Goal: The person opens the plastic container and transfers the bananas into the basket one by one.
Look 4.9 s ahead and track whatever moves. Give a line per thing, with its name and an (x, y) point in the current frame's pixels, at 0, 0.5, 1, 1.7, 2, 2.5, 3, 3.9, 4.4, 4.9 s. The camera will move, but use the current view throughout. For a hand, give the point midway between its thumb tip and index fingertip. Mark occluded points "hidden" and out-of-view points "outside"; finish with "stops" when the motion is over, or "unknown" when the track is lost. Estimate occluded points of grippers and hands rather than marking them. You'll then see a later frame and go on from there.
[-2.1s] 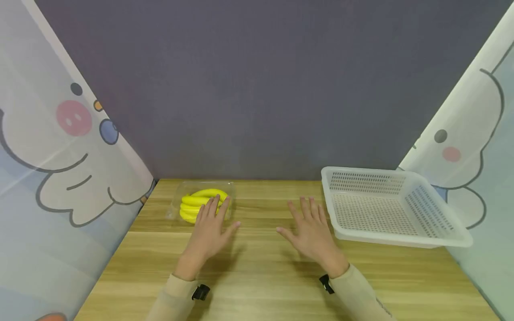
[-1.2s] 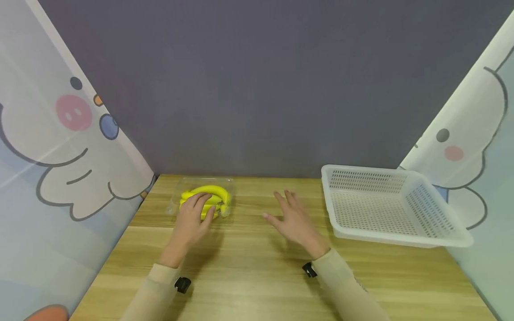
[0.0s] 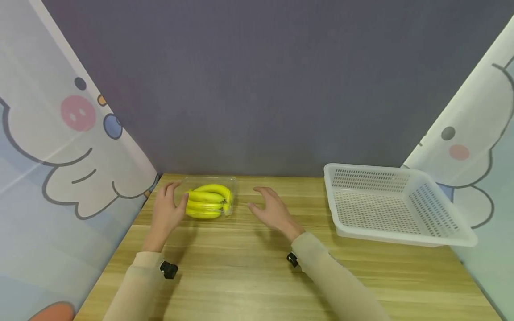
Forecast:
clear plastic clamshell container: (204, 199) (204, 199) (206, 199) (206, 198) (206, 198) (210, 199) (216, 200) (232, 201) (239, 202) (245, 204)
bunch of three yellow bananas: (204, 205) (204, 205) (204, 205) (204, 205) (204, 205) (207, 206) (215, 206) (230, 208) (236, 210) (243, 212)
single yellow banana: (216, 188) (216, 188) (217, 188) (217, 188) (217, 188) (220, 188) (227, 188) (241, 189) (248, 191) (255, 193)
left hand: (178, 191) (172, 195) (172, 196) (173, 196) (174, 196) (178, 198) (187, 199) (205, 203) (212, 208) (218, 210)
right hand: (249, 198) (240, 200) (231, 201) (224, 203) (224, 202) (228, 203) (237, 203) (254, 205) (262, 207) (268, 209)

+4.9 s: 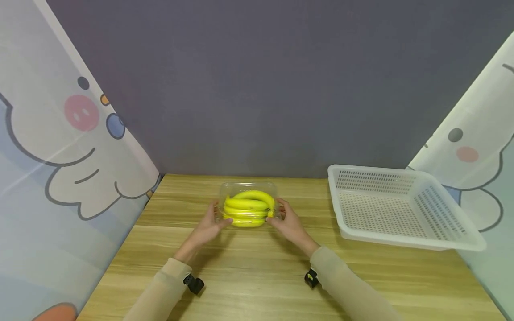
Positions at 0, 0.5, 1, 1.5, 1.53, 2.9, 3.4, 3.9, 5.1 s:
clear plastic clamshell container: (248, 205) (255, 208) (264, 212) (270, 215) (270, 215) (276, 221) stops
bunch of three yellow bananas: (246, 213) (253, 216) (261, 219) (267, 223) (268, 223) (273, 230) stops
single yellow banana: (258, 194) (266, 197) (274, 201) (280, 204) (281, 204) (286, 210) stops
left hand: (221, 211) (228, 214) (237, 218) (242, 223) (242, 223) (251, 230) stops
right hand: (272, 211) (281, 215) (290, 220) (297, 223) (298, 223) (305, 234) (287, 235) stops

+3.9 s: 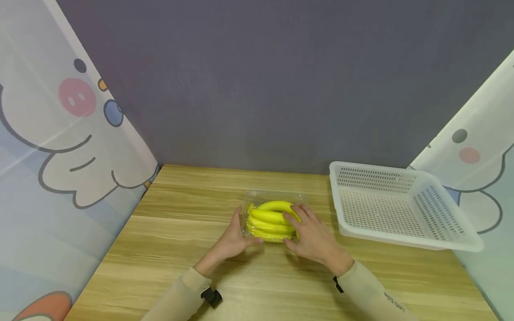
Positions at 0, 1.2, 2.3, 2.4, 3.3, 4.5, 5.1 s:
right hand: (284, 231) (285, 231) (286, 230) (286, 229) (286, 220) (293, 202) (298, 190)

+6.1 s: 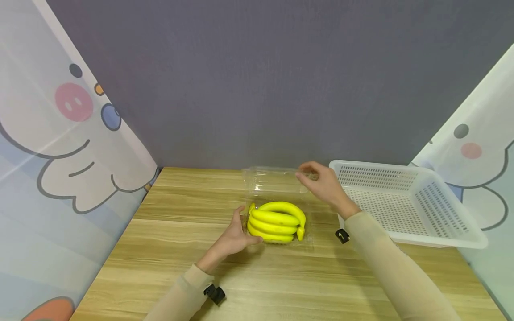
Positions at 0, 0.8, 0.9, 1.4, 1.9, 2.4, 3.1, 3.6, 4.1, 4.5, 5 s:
right hand: (299, 172) (301, 163) (301, 162) (303, 160) (305, 159) (308, 164) (306, 176) (300, 179) (295, 183) (289, 193) (283, 209)

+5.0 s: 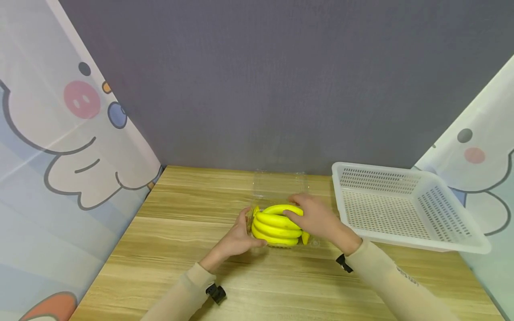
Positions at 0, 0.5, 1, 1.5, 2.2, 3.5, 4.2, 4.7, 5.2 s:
bunch of three yellow bananas: (278, 230) (278, 230) (276, 230) (275, 229) (275, 229) (275, 224) (278, 218) (278, 214) (281, 209)
right hand: (285, 209) (279, 222) (275, 228) (272, 229) (272, 231) (275, 221) (279, 214) (281, 210) (286, 204)

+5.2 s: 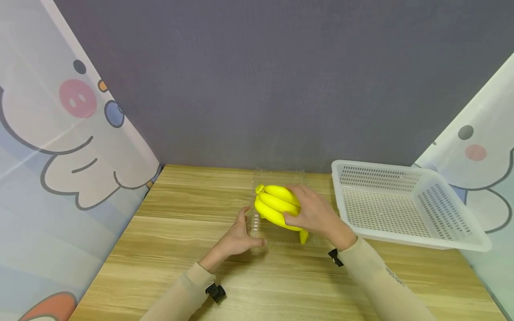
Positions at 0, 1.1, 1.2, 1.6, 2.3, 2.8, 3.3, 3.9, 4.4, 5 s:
bunch of three yellow bananas: (280, 208) (295, 200) (296, 200) (304, 197) (317, 198) (332, 194) (351, 191) (365, 189) (379, 189) (393, 193)
right hand: (285, 203) (304, 198) (306, 197) (314, 196) (328, 196) (345, 193) (362, 188) (377, 186) (390, 186) (406, 188)

